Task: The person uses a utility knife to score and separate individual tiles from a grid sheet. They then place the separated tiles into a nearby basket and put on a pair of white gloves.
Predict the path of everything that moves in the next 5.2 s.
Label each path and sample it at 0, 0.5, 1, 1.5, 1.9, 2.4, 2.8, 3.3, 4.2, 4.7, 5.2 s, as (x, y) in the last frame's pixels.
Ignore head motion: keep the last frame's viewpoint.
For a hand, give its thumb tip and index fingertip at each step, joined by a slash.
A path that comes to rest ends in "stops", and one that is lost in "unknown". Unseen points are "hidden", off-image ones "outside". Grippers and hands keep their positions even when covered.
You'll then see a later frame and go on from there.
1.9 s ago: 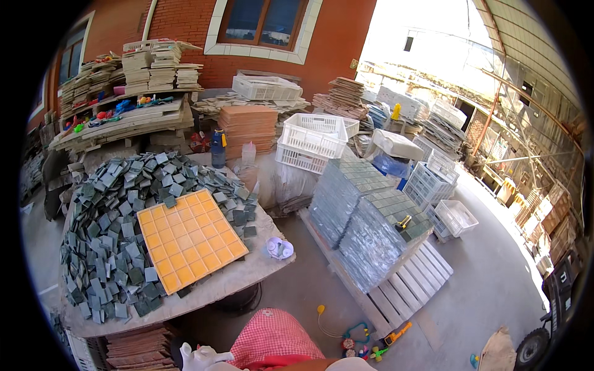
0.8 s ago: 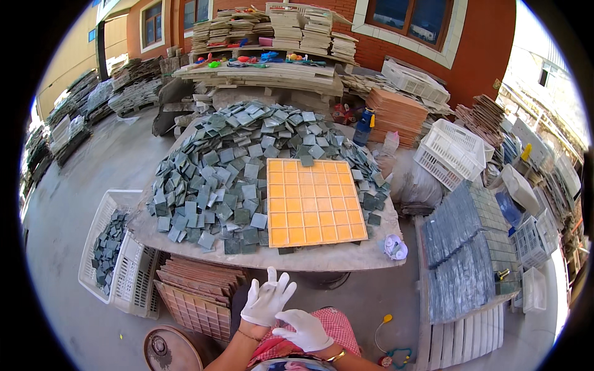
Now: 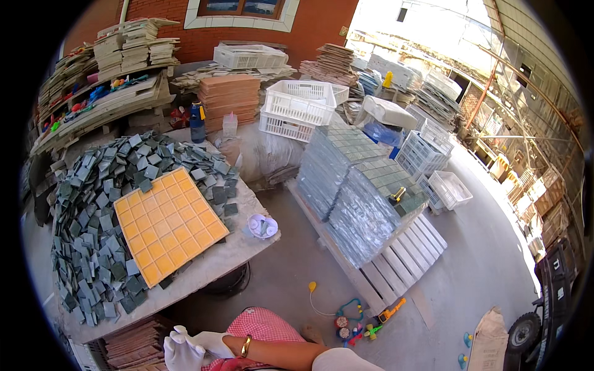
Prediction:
black smartphone: hidden hidden hidden hidden hidden hidden hidden hidden (263, 318) (211, 322) (202, 332)
left hand: (158, 332)/(171, 327) (179, 349)/(210, 349) (115, 307)/(121, 293) (140, 313)/(151, 304) (135, 308)/(153, 298) (276, 340)/(278, 319) outside/(284, 368) outside/(276, 367) (234, 327)/(260, 334) (178, 330)/(211, 316) (179, 335)/(216, 318)
right hand: (187, 345)/(190, 350) (176, 351)/(177, 358) (163, 345)/(165, 337) (153, 347)/(153, 344) (247, 338)/(246, 338) (301, 343)/(302, 341) (299, 364)/(291, 366) (302, 367)/(302, 358) (277, 341)/(270, 325) (241, 367)/(233, 358) (246, 348)/(238, 338)

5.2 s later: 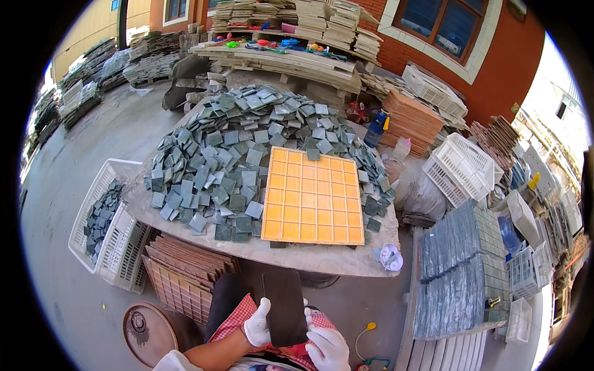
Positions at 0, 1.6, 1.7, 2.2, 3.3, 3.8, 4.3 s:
right hand: (311, 345)/(315, 334) (315, 337)/(316, 327) (316, 336)/(318, 326) (318, 337)/(322, 326) (314, 335)/(318, 322) (306, 338)/(313, 320) (304, 338)/(313, 319)

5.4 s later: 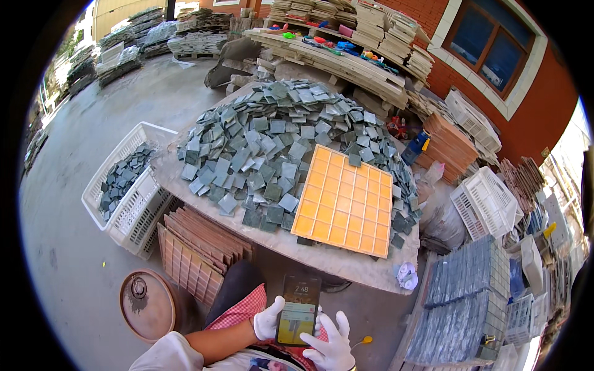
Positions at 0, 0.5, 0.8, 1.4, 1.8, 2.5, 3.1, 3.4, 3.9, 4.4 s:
right hand: (303, 354)/(307, 332) (320, 318)/(328, 297) (307, 338)/(309, 316) (307, 344)/(309, 323) (306, 346)/(309, 326) (301, 356)/(303, 337) (311, 352)/(316, 330) unknown

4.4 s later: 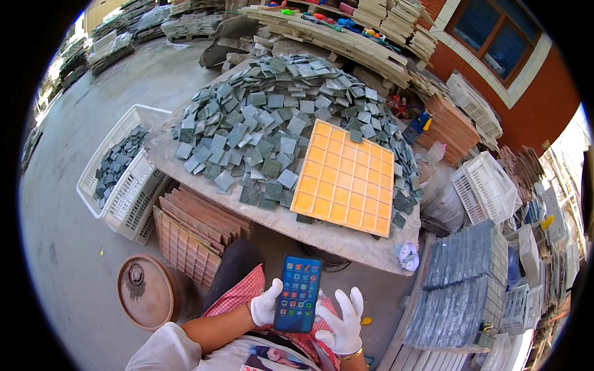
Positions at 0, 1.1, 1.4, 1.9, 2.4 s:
right hand: (314, 335)/(318, 309) (308, 309)/(314, 281) (297, 312)/(301, 286) (315, 312)/(319, 286) (301, 312)/(305, 285)

